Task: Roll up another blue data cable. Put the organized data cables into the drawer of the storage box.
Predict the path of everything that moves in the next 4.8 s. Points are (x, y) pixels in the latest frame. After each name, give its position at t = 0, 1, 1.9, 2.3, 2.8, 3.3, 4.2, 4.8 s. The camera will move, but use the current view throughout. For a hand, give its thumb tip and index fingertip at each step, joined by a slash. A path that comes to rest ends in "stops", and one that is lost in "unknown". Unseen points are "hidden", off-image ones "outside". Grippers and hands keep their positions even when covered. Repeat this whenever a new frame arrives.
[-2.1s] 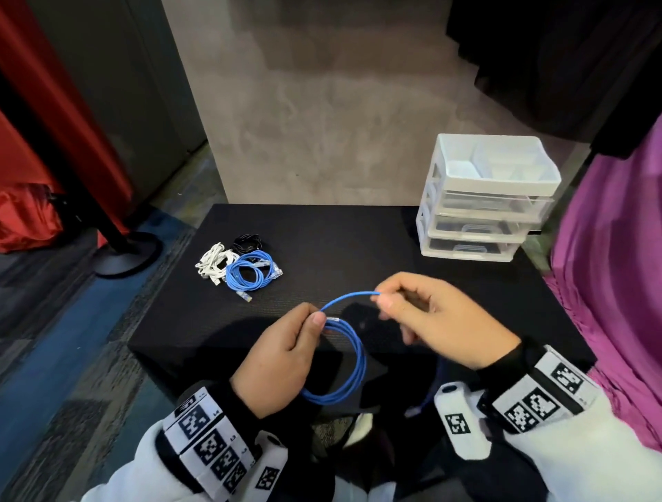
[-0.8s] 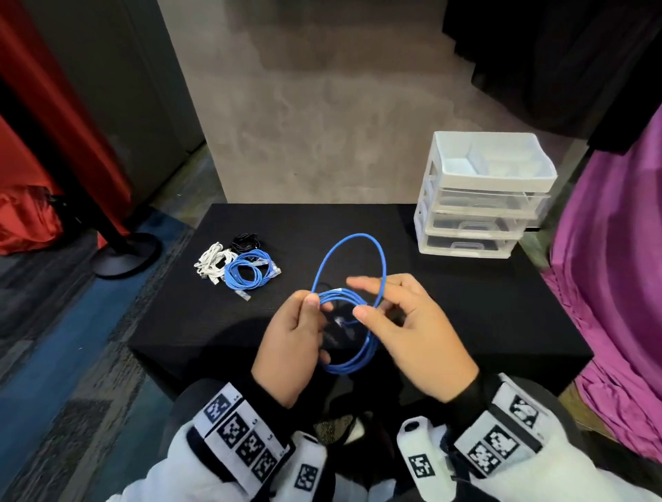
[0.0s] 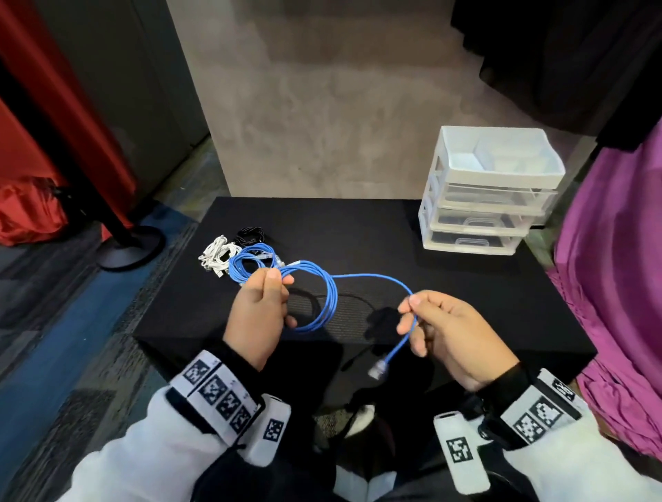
blue network cable: (308, 296) (328, 288) (350, 329) (354, 356) (349, 333) (343, 318) (266, 274) (233, 262)
left hand: (273, 269)/(291, 282) (302, 291)/(304, 286) (312, 279)/(349, 335) (359, 307)/(353, 337) (340, 302)/(342, 327) (318, 284)/(331, 311) (237, 268)/(245, 272) (229, 247)/(229, 245)
right hand: (414, 298)/(403, 309) (348, 322)/(348, 324) (396, 334)/(384, 350) (395, 334)/(399, 348) (379, 323)/(379, 323) (367, 314)/(388, 324) (328, 304)/(327, 306) (376, 300)/(372, 308)

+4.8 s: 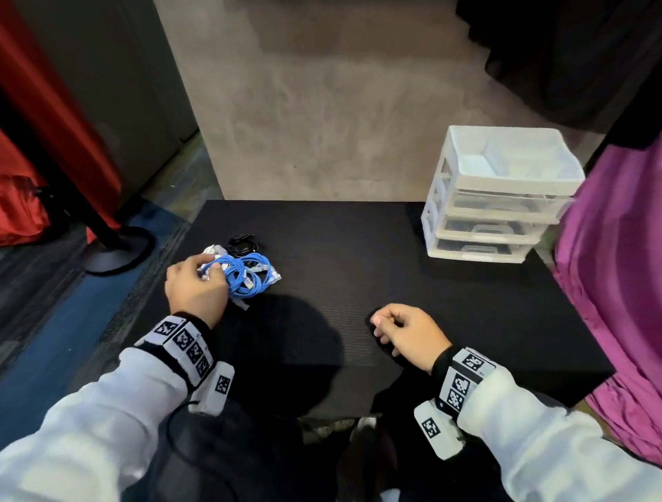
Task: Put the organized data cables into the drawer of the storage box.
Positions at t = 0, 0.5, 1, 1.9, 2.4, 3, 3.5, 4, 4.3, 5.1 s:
blue network cable: (224, 275) (219, 272) (219, 272) (219, 272) (219, 272) hidden hidden hidden hidden (458, 256)
clear bottom drawer: (478, 250) (478, 250) (491, 248) (487, 273) stops
left hand: (219, 263)/(219, 259) (451, 199)/(459, 182) (476, 212)/(482, 189) unknown
right hand: (380, 318)/(376, 327) (484, 260)/(486, 260) (490, 248)/(485, 246) unknown

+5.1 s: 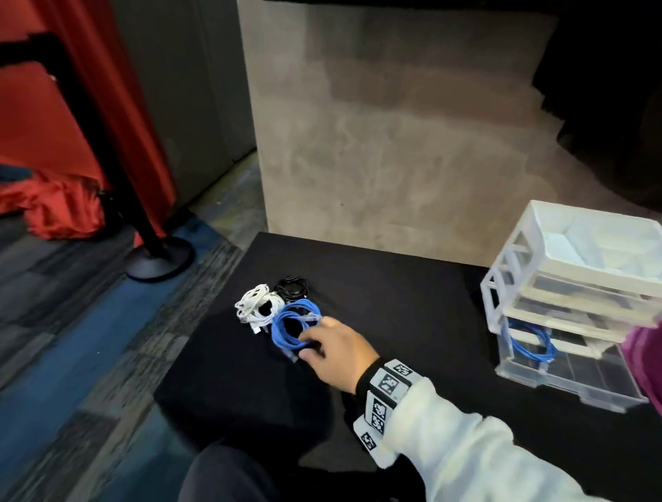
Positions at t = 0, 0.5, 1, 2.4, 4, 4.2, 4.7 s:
blue network cable: (301, 315) (301, 315) (301, 315) hidden (569, 346) stops

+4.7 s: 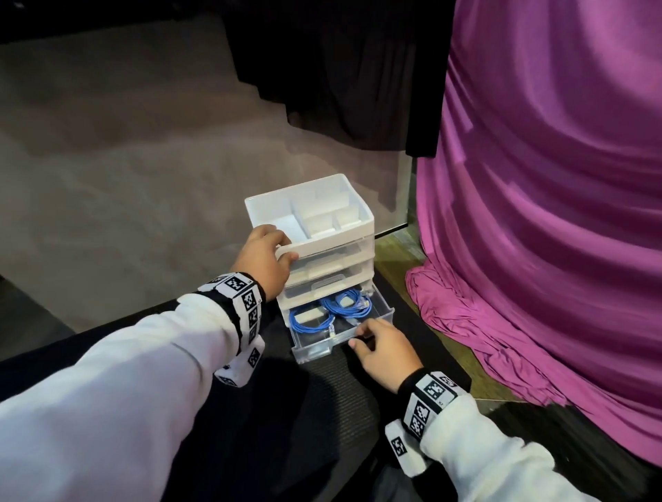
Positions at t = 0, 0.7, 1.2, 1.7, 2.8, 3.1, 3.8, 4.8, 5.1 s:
white cable bundle: outside outside outside outside hidden hidden hidden (306, 311) (306, 311)
clear middle drawer: (329, 284) (332, 296) (347, 325) (329, 330) stops
left hand: (292, 251)/(286, 248) (298, 260)/(290, 260) (282, 282)/(276, 247) unknown
right hand: (351, 339)/(358, 337) (312, 316)/(314, 307) (340, 362)/(341, 358) unknown

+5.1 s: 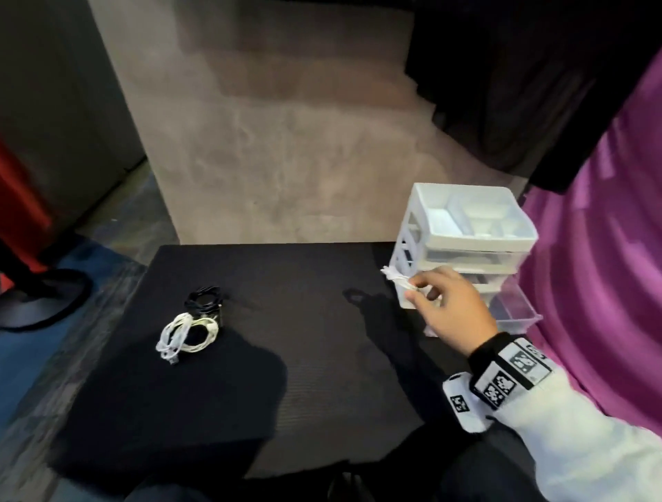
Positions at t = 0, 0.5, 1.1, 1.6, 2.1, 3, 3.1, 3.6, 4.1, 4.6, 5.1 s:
cream coiled cable: (200, 333) (200, 333) (200, 333) hidden hidden hidden hidden (481, 289) stops

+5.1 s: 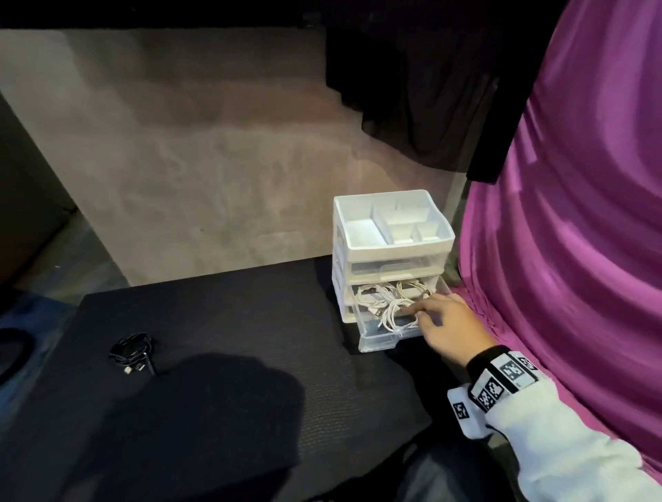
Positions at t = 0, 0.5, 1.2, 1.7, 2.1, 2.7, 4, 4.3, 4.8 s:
clear middle drawer: (398, 316) (398, 316) (394, 292) (380, 294) stops
clear top drawer: (398, 266) (398, 266) (398, 266) (403, 271) (416, 293) (404, 294) stops

